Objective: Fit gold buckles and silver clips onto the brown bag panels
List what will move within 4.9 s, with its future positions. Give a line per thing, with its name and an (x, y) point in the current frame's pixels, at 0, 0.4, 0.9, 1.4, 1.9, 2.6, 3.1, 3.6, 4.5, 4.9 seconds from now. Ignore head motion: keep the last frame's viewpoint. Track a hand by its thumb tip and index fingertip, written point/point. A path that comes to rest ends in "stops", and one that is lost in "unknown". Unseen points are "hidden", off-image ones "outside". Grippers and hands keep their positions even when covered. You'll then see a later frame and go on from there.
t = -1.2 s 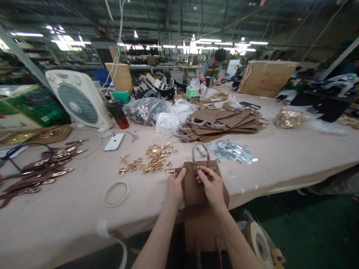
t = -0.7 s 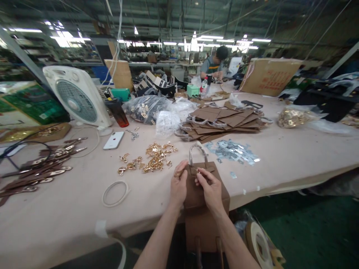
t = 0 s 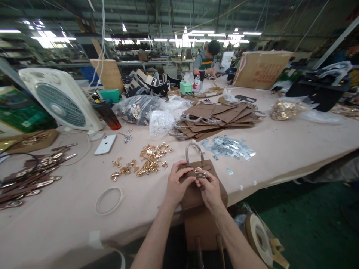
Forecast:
brown bag panel with handles: (204, 208) (204, 207) (202, 208) (202, 208) (201, 209) (201, 209) (200, 193) (197, 188) stops
small gold buckle: (197, 173) (196, 172) (193, 171) (188, 171) (186, 171) (183, 171) (180, 175) hidden hidden hidden
left hand: (194, 176)/(193, 169) (193, 176)/(192, 171) (180, 170)/(177, 164) (179, 170)/(180, 165) (179, 170)/(181, 166) (178, 170)/(181, 166) (175, 173)/(178, 168) (181, 173)/(182, 166) (177, 172)/(180, 169) (178, 172)/(181, 171)
right hand: (197, 176)/(196, 171) (197, 174)/(196, 172) (193, 175)/(193, 172) (188, 175)/(188, 172) (186, 175)/(187, 172) (183, 173)/(183, 173) (183, 179)/(183, 171) (129, 170)/(125, 166) (118, 179)/(114, 177) (120, 175)/(119, 177)

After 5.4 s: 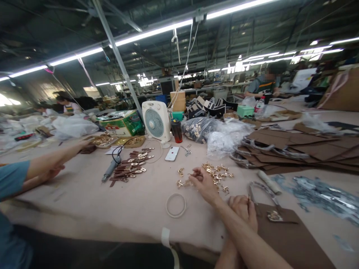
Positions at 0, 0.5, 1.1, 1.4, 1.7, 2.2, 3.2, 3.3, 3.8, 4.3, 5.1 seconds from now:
brown bag panel with handles: (287, 245) outside outside outside outside outside outside stops
small gold buckle: (190, 176) (263, 197) (311, 224) (294, 220) (291, 210) (304, 216) (302, 217) (302, 217) (301, 217) (301, 218) (298, 214)
right hand: (191, 176)/(193, 173) (266, 200)/(264, 196) (316, 227)/(310, 223) (304, 228)/(295, 223) (301, 216)/(293, 212) (306, 217)/(303, 217) (305, 220)/(300, 218) (305, 220)/(301, 218) (305, 219)/(301, 218) (305, 221)/(302, 219) (301, 217)/(298, 217)

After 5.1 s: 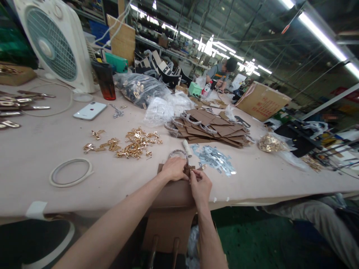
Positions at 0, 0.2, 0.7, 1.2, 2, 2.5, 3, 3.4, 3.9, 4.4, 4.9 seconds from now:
brown bag panel with handles: (172, 209) (171, 210) (171, 209) (172, 208) (174, 208) (212, 218) (240, 251) (209, 237) (178, 210) (173, 211) (172, 210)
left hand: (189, 180)/(184, 169) (189, 179)/(184, 169) (192, 171)/(185, 170) (192, 171)/(186, 171) (191, 172)/(187, 173) (216, 172)/(211, 169) (247, 223)/(226, 206) (198, 215)/(184, 202) (171, 177)/(166, 161) (173, 179)/(177, 174) (175, 177)/(174, 175)
right hand: (192, 172)/(192, 172) (193, 175)/(193, 173) (193, 173)/(193, 172) (192, 177)/(191, 170) (191, 176)/(192, 171) (221, 188)/(205, 188) (223, 184)/(207, 191) (215, 192)/(202, 188) (200, 172)/(199, 163) (193, 174)/(193, 165) (194, 174)/(194, 167)

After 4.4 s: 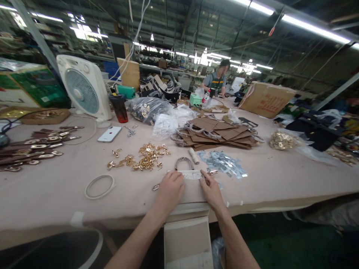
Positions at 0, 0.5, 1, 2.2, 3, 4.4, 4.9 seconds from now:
brown bag panel with handles: (187, 215) (185, 215) (191, 212) (191, 213) (192, 207) (190, 215) (190, 215)
white wrapped cylindrical tool: (194, 156) (194, 156) (194, 155) (230, 185) stops
flat silver clip: hidden hidden hidden hidden (251, 172) (200, 178) (200, 178)
left hand: (182, 185)/(186, 180) (184, 183)/(184, 181) (187, 182)/(185, 179) (202, 180)/(200, 176) (202, 176)/(201, 177) (204, 183)/(199, 174) (204, 182)/(199, 174)
right hand: (201, 179)/(201, 171) (203, 179)/(202, 172) (194, 158)/(195, 158) (210, 186)/(206, 178) (256, 173)/(252, 170) (203, 175)/(203, 176) (201, 176)/(200, 176)

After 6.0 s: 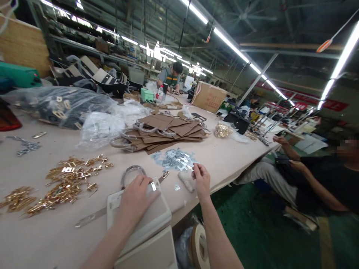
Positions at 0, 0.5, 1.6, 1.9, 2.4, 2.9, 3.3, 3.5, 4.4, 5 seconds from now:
brown bag panel with handles: (143, 235) (141, 241) (142, 243) (140, 245) (136, 249) (134, 249) (133, 249) (132, 250) (140, 238) (140, 239)
flat silver clip: hidden (193, 171) (181, 177) (175, 187) (142, 192) (136, 194) stops
left hand: (156, 190)/(153, 183) (154, 194)/(152, 185) (137, 200)/(135, 191) (138, 202)/(136, 190) (139, 203)/(135, 190) (138, 203)/(135, 190) (138, 203)/(135, 190) (137, 202)/(135, 190) stops
right hand: (195, 167)/(192, 166) (195, 173)/(194, 171) (183, 181)/(182, 177) (177, 190)/(175, 189) (140, 192)/(142, 190) (136, 194)/(134, 195) (137, 194)/(135, 194) (137, 193)/(135, 193) (195, 164)/(195, 165) (179, 169)/(178, 167)

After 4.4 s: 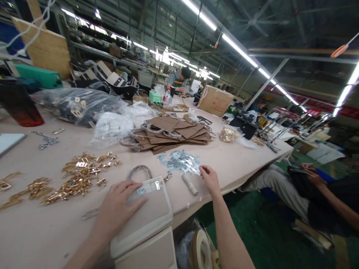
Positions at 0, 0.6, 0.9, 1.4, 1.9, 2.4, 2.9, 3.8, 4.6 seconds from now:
brown bag panel with handles: (144, 235) (144, 236) (143, 236) (141, 244) (137, 249) (132, 249) (130, 250) (137, 244) (140, 244)
white wrapped cylindrical tool: (190, 184) (190, 184) (190, 184) (190, 184) (190, 184) (190, 184) (190, 184) (190, 184) (181, 177)
flat silver clip: hidden hidden hidden (171, 170) (140, 186) (119, 197) (115, 202) (118, 201) (118, 201)
left hand: (144, 198)/(140, 185) (143, 198)/(141, 186) (143, 198)/(141, 186) (138, 203)/(132, 185) (122, 210)/(121, 197) (120, 205)/(120, 202) (126, 209)/(120, 194) (123, 206)/(118, 188) (157, 208)/(158, 193)
right hand: (200, 167)/(199, 168) (183, 170)/(182, 168) (172, 169)/(171, 169) (172, 170)/(171, 171) (138, 186)/(140, 183) (122, 194)/(121, 193) (118, 198)/(119, 199) (161, 175)/(163, 167) (188, 169)/(179, 168)

